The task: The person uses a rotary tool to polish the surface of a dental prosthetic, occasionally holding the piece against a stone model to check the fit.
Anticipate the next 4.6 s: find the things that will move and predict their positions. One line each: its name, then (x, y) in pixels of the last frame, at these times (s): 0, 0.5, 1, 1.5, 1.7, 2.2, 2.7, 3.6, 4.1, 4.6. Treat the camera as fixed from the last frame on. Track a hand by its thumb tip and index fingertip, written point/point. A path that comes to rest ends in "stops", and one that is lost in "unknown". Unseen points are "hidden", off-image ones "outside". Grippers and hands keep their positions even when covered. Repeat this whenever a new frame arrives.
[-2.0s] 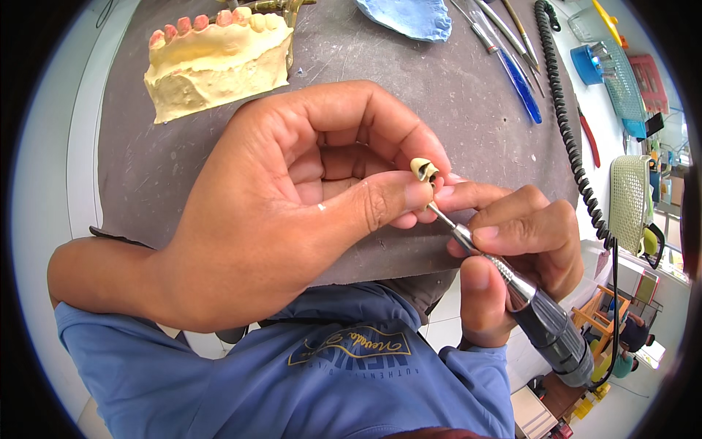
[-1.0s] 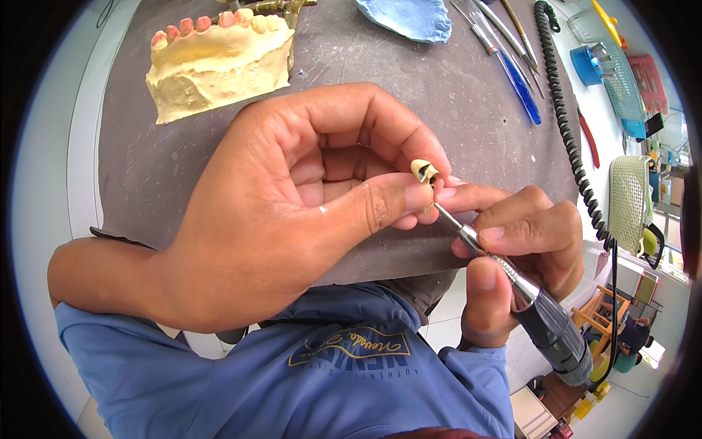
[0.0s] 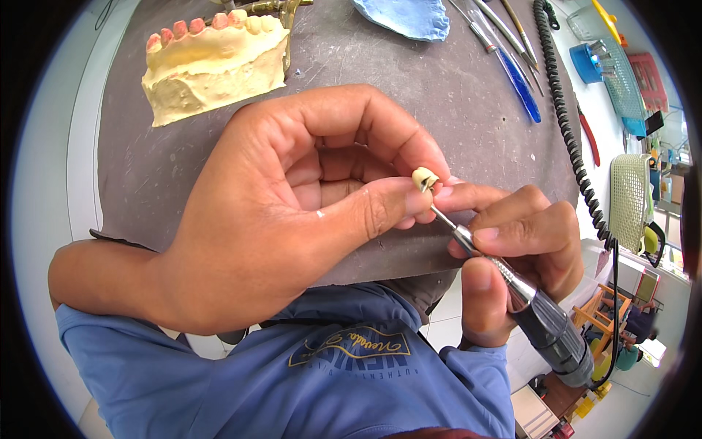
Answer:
cream dental bridge: (426, 182) (426, 182) (425, 181) (416, 187) (416, 189) (415, 186) (420, 179) (427, 167) (436, 170) (433, 175)
black and silver rotary handpiece: (530, 304) (530, 304) (530, 304) (526, 305) (523, 302) (527, 301) (527, 299) (554, 291) (549, 283) (544, 275)
right hand: (469, 279)/(496, 232) (470, 276)/(498, 234) (464, 283)/(493, 235) (459, 280)/(493, 231) (450, 274)/(486, 229) (461, 272)/(490, 231) (461, 272)/(489, 230) (513, 265)/(518, 220) (501, 251)/(505, 214) (484, 241)/(495, 212)

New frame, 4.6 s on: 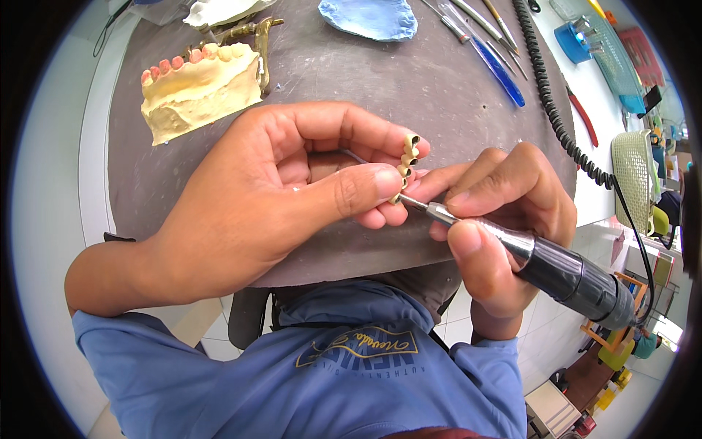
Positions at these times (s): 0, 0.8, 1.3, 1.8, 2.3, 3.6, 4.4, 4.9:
black and silver rotary handpiece: (529, 257) (542, 274) (527, 279) (517, 281) (521, 279) (516, 280) (519, 278) (521, 276)
right hand: (457, 225)/(473, 197) (500, 234)/(503, 198) (465, 241)/(484, 203) (442, 245)/(473, 207) (447, 244)/(473, 210) (442, 234)/(467, 208) (439, 241)/(463, 209) (447, 236)/(472, 205)

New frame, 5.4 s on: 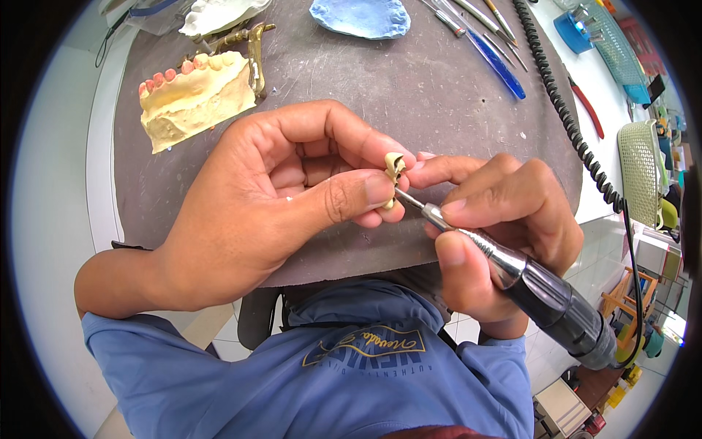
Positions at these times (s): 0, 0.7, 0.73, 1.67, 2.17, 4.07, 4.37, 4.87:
black and silver rotary handpiece: (519, 275) (523, 276) (523, 276) (524, 270) (525, 270) hidden (522, 277) (546, 271)
right hand: (440, 239)/(467, 207) (449, 235)/(468, 205) (451, 234)/(470, 204) (449, 225)/(468, 201) (450, 227)/(469, 203) unknown

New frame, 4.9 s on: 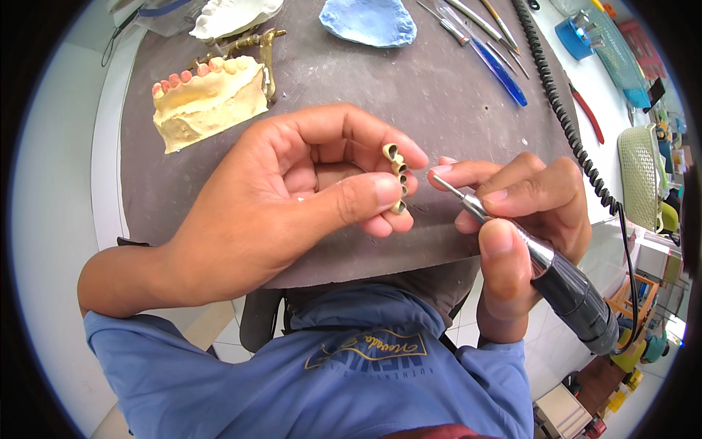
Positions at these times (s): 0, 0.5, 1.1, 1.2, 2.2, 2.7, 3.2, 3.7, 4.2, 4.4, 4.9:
black and silver rotary handpiece: (546, 270) (540, 264) (513, 253) (519, 256) (518, 311) (512, 301) (507, 297) (510, 296) stops
left hand: (396, 182)/(409, 158) (398, 165)/(410, 161) (382, 169)/(398, 144) (385, 177)/(400, 148) (392, 198)/(390, 162) (392, 198)/(387, 164) stops
right hand: (493, 230)/(502, 195) (480, 230)/(492, 196) (415, 208)/(456, 166) (421, 203)/(459, 168) (443, 264)/(491, 222) (434, 248)/(471, 215) (432, 251)/(469, 217) (425, 253)/(469, 217) (429, 256)/(470, 219) (429, 256)/(468, 218) (426, 262)/(466, 222)

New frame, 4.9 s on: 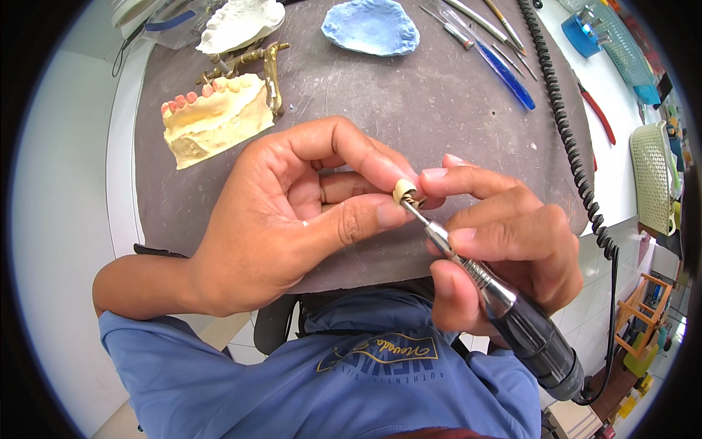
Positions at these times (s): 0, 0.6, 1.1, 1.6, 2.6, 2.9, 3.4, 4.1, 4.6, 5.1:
cream dental bridge: (406, 193) (459, 357) (408, 170) (430, 196) (224, 35) (207, 81) (208, 90) (220, 86) (215, 88) (207, 90)
black and silver rotary handpiece: (507, 308) (639, 176) (539, 73) (567, 83) (567, 83) (567, 83) (567, 83) (567, 83) hidden hidden
left hand: (395, 212)/(387, 179) (415, 354)/(452, 323) (392, 198)/(414, 154) (411, 227)/(415, 109) (220, 176)/(166, 46) (232, 181)/(177, 65) (226, 175)/(188, 81) unknown
right hand: (429, 273)/(468, 233) (598, 159)/(597, 165) (551, 105)/(571, 81) (458, 193)/(446, 159) (249, 27)/(252, 15) (241, 66)/(237, 50) (241, 70)/(238, 57) (274, 153)/(237, 60) (280, 138)/(245, 54) (266, 139)/(232, 27)

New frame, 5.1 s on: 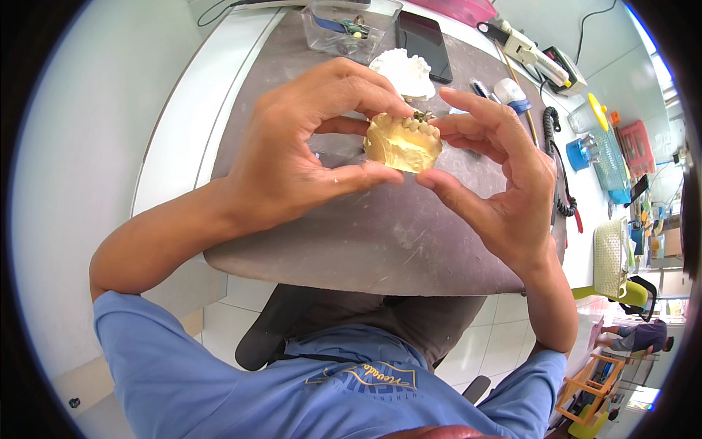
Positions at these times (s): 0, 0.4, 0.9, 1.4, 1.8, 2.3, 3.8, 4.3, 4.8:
cream dental bridge: (417, 125) (412, 122) (434, 113) (434, 121) (432, 124) stops
yellow stone dental model on articulator: (404, 145) (403, 143) (427, 140) (419, 144) (410, 147) (416, 149) (415, 148) (414, 148) (405, 150)
left hand: (389, 177)/(405, 100) (395, 174)/(406, 91) (408, 181)/(407, 97) (407, 189)/(403, 90) (411, 192)/(404, 81) (410, 192)/(402, 84) stops
right hand: (430, 176)/(451, 101) (432, 178)/(447, 102) (447, 188)/(469, 112) (438, 198)/(473, 117) (456, 169)/(463, 114) (456, 147)/(449, 135) (464, 141)/(456, 118) (459, 148)/(452, 130) (454, 148)/(447, 135)

